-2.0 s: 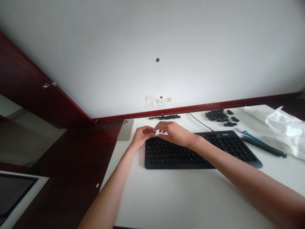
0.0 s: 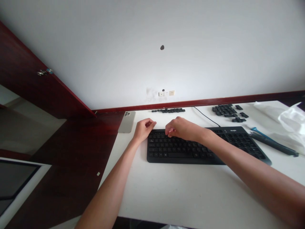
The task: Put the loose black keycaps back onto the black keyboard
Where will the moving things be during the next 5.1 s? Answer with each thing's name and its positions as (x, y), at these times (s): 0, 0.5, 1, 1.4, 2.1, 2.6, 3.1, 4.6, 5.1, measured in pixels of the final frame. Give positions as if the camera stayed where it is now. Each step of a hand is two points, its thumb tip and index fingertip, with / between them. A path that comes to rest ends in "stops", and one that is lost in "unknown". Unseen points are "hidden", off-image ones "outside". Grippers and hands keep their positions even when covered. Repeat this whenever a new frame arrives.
black keycap: hidden hidden hidden hidden (166, 111) (163, 112) (163, 113) (176, 119) (175, 124)
right hand: (171, 133)/(168, 137) (173, 132)/(169, 138) (166, 144)/(167, 149) (167, 139)/(169, 143) (170, 124)/(166, 111) (165, 120)/(164, 111) (168, 117)/(164, 110) (177, 118)/(175, 120) (178, 123)/(174, 123)

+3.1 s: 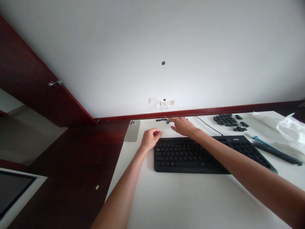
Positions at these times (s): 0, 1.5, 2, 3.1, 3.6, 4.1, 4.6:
black keycap: (168, 122) (180, 128) (181, 133) (176, 144) stops
right hand: (172, 126)/(168, 119) (182, 128)/(180, 129) (183, 132)/(179, 132) (180, 143)/(175, 145) (180, 142)/(176, 145) (179, 142)/(178, 146) (178, 144)/(177, 145)

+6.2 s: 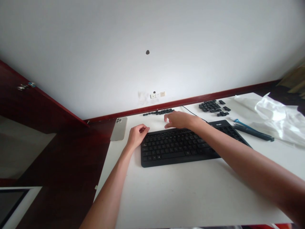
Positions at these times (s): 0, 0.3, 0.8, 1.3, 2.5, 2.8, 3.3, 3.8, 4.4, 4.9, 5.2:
black keycap: hidden hidden (157, 113) (157, 115) (161, 118) (165, 120) (164, 120) (167, 123) (166, 135) stops
right hand: (166, 128)/(166, 123) (170, 123)/(167, 121) (165, 121)/(157, 111) (169, 125)/(161, 121) (168, 121)/(160, 118) (168, 121)/(160, 118) (168, 119)/(162, 122) (172, 123)/(166, 125) (171, 135)/(167, 137) (171, 132)/(166, 137) (171, 133)/(167, 138)

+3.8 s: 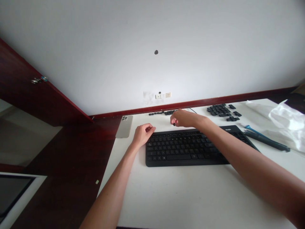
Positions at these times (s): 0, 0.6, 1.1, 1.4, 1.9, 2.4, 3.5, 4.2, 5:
black keycap: (174, 124) (172, 136) (171, 137) (171, 137) (173, 138) hidden hidden hidden hidden
right hand: (178, 124)/(172, 126) (178, 137)/(173, 138) (178, 133)/(172, 138) (178, 134)/(174, 139) (177, 138)/(177, 140) (175, 141)/(170, 131) (174, 140)/(168, 132) (177, 131)/(177, 129) (176, 120)/(167, 111)

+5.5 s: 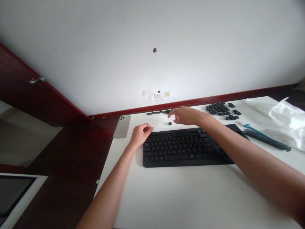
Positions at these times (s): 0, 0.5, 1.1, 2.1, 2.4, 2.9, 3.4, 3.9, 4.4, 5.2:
black keycap: (170, 123) (170, 124) (174, 136) (173, 135) hidden hidden hidden hidden hidden hidden
black keycap: hidden hidden hidden hidden hidden hidden hidden hidden (168, 112) (177, 125)
right hand: (175, 120)/(168, 118) (173, 125)/(169, 125) (178, 137)/(174, 137) (176, 139)/(172, 134) (175, 140)/(171, 131) (175, 141)/(171, 131) (175, 140)/(172, 132) (182, 126)/(180, 125) (176, 120)/(168, 111) (179, 121)/(177, 121)

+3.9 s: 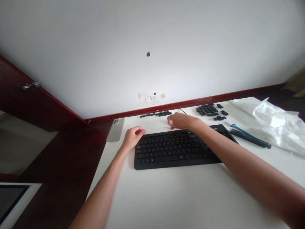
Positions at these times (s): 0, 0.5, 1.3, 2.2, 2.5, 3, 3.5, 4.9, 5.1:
black keycap: hidden (160, 115) (168, 127) (166, 126) (166, 128) (170, 137) (169, 139) stops
right hand: (173, 127)/(171, 126) (168, 122)/(160, 113) (169, 123)/(168, 123) (168, 126)/(164, 125) (169, 128)/(166, 128) (173, 139)/(169, 137) stops

